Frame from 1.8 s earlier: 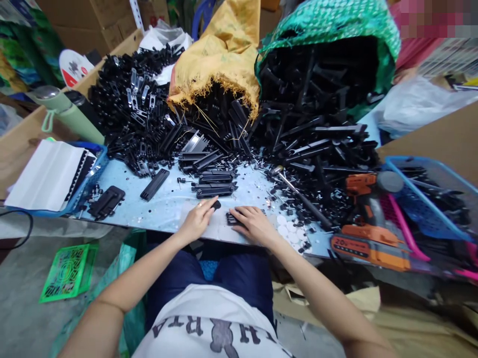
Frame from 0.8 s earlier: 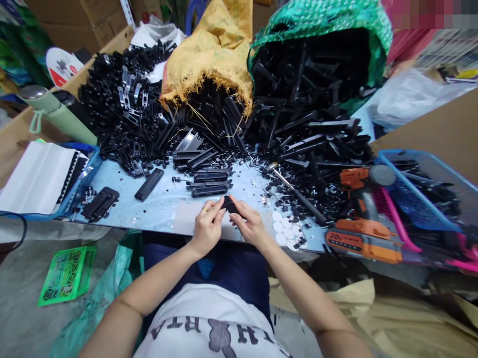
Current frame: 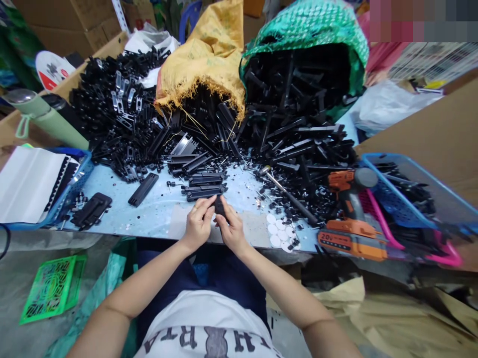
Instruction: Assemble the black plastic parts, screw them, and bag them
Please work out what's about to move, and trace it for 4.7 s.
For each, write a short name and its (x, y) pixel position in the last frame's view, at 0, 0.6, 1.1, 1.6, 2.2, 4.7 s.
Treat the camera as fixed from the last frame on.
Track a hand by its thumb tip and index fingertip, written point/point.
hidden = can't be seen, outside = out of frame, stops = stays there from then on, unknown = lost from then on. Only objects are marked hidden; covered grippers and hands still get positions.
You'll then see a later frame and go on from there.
black plastic channel housing: (220, 207) (215, 221) (201, 222) (197, 223) (195, 225) (205, 224)
long black plastic arm: hidden hidden (234, 230) (225, 234) (223, 233) (242, 227)
left hand: (209, 211)/(214, 198) (205, 220)/(216, 213) (215, 226)/(217, 219) (223, 242)/(216, 218) (221, 241)/(215, 219) unknown
right hand: (217, 218)/(217, 198) (267, 133)/(259, 137) (246, 231)/(245, 226) (230, 237)/(233, 230) (229, 236)/(234, 230) (219, 252)/(214, 248)

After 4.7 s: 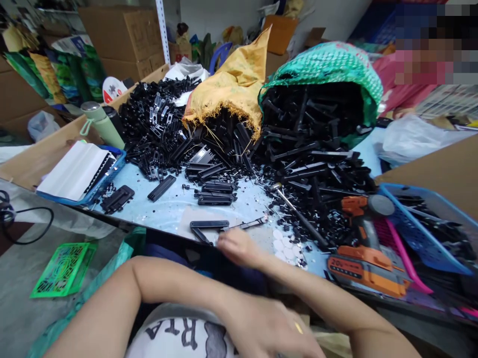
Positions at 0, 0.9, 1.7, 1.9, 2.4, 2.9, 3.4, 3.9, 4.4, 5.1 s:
black plastic channel housing: (210, 225) (210, 225) (213, 224) (219, 226) (219, 229) (226, 229) (221, 232) (219, 321) (215, 230) (214, 194)
long black plastic arm: (248, 226) (248, 226) (248, 226) (227, 237) (234, 233) (236, 233) (235, 235) (246, 322) hidden hidden
right hand: (221, 252)/(217, 249) (254, 182)/(252, 179) (235, 227)/(231, 224) (234, 232)/(230, 225) (236, 238)/(233, 223) (237, 240)/(238, 228) (235, 241)/(247, 239) (241, 356)/(234, 314) (207, 203)/(207, 185) (245, 159)/(251, 157)

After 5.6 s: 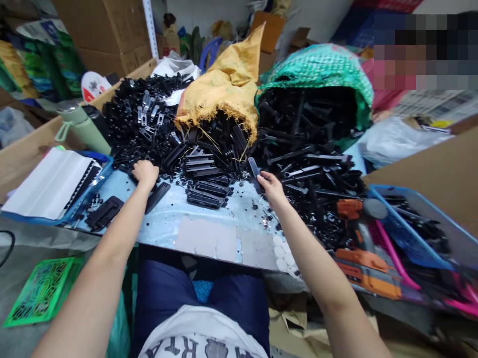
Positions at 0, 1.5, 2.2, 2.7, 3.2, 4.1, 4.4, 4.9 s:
black plastic channel housing: (255, 174) (226, 226) (231, 239) (227, 234) (224, 235) (222, 237) (235, 240) (235, 240)
small black plastic lever: hidden (219, 217) hidden hidden hidden hidden (213, 250) (213, 250)
long black plastic arm: hidden hidden hidden hidden (312, 187) (252, 247) (261, 260) (261, 260)
left hand: (155, 167)/(149, 166) (215, 223)/(218, 208) (220, 232)/(230, 228) (219, 236)/(223, 226) (226, 238)/(228, 228) (238, 256)/(232, 238) (261, 214)/(266, 209) (207, 225)/(205, 224)
right hand: (258, 178)/(261, 174) (226, 234)/(225, 212) (308, 176)/(313, 171) (301, 179)/(309, 180) (306, 176)/(304, 176) (246, 253)/(250, 248) (269, 228)/(270, 226) (253, 241)/(250, 240)

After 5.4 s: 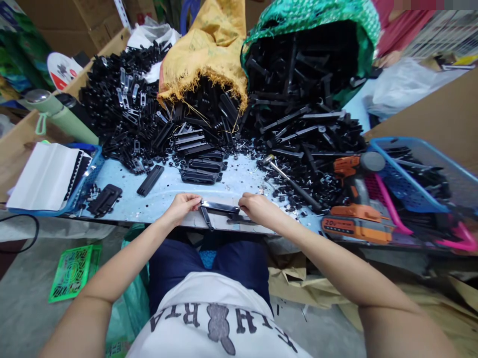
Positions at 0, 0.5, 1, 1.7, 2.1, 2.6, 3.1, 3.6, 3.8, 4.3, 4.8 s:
black plastic channel housing: (220, 207) (220, 207) (220, 208) (229, 213) (229, 215) (233, 268) (205, 189) (197, 192) stops
long black plastic arm: (243, 221) (243, 221) (243, 221) (242, 218) (245, 221) (246, 271) hidden hidden hidden hidden hidden
black plastic channel housing: hidden hidden hidden hidden hidden hidden hidden (213, 211) (238, 206) (235, 205) (231, 198)
small black plastic lever: hidden hidden hidden hidden hidden hidden hidden hidden (136, 162) (221, 195) (224, 195)
left hand: (204, 201)/(203, 200) (206, 201)/(205, 201) (204, 203)/(202, 197) (227, 225)/(230, 206) (230, 225)/(230, 206) (210, 266)/(225, 256) (207, 195)/(209, 184) (147, 170)/(140, 169) (142, 163)/(134, 156) (219, 200)/(222, 190) (224, 204)/(228, 189)
right hand: (243, 207)/(241, 210) (242, 207)/(241, 211) (245, 208)/(241, 213) (241, 223)/(235, 209) (242, 221)/(246, 209) (248, 250)/(226, 239) (196, 156)/(195, 149) (219, 207)/(211, 203) (244, 212)/(233, 209) (234, 195)/(229, 184) (230, 207)/(227, 186)

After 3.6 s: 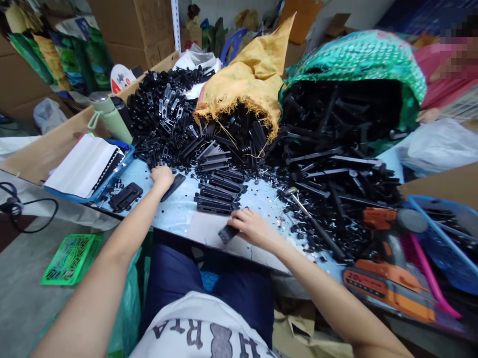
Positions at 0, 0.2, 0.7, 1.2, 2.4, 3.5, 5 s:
black plastic channel housing: (229, 233) (254, 234) (253, 233) (254, 226) (250, 228) (254, 260) (260, 237)
small black plastic lever: hidden (166, 168) (242, 220) (248, 221) (236, 237) (237, 259) hidden
left hand: (170, 177)/(164, 174) (171, 170)/(165, 162) (239, 224)/(243, 214) (247, 231)/(253, 216) (241, 235)/(236, 244) (247, 264)/(241, 262) (177, 178)/(171, 172)
right hand: (236, 230)/(229, 224) (260, 242)/(248, 235) (255, 222)/(249, 209) (251, 235)/(251, 212) (256, 241)/(259, 217) (262, 253)/(264, 242) (259, 223)/(253, 223)

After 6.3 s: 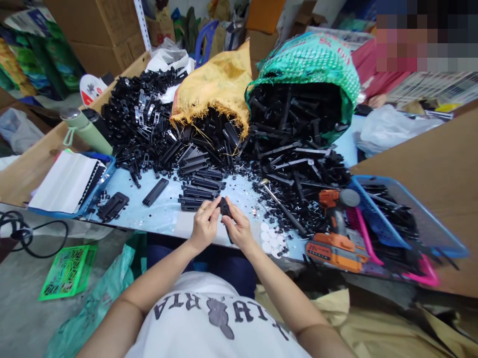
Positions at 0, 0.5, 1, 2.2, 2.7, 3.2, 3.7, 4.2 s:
black plastic channel housing: (226, 213) (228, 228) (221, 223) (203, 224) (221, 224) stops
long black plastic arm: hidden hidden (255, 204) (224, 229) (238, 236) (242, 237) stops
left hand: (219, 211)/(223, 198) (218, 232)/(230, 226) (216, 226)/(222, 220) (222, 236)/(220, 222) (240, 181)/(243, 179) (212, 201)/(211, 202) (204, 216)/(204, 219) (202, 216)/(202, 213)
right hand: (221, 219)/(223, 199) (281, 178)/(280, 177) (251, 206)/(251, 214) (231, 234)/(232, 228) (245, 239)/(245, 232) (248, 180)/(246, 180) (240, 221)/(239, 220) (237, 228)/(235, 230)

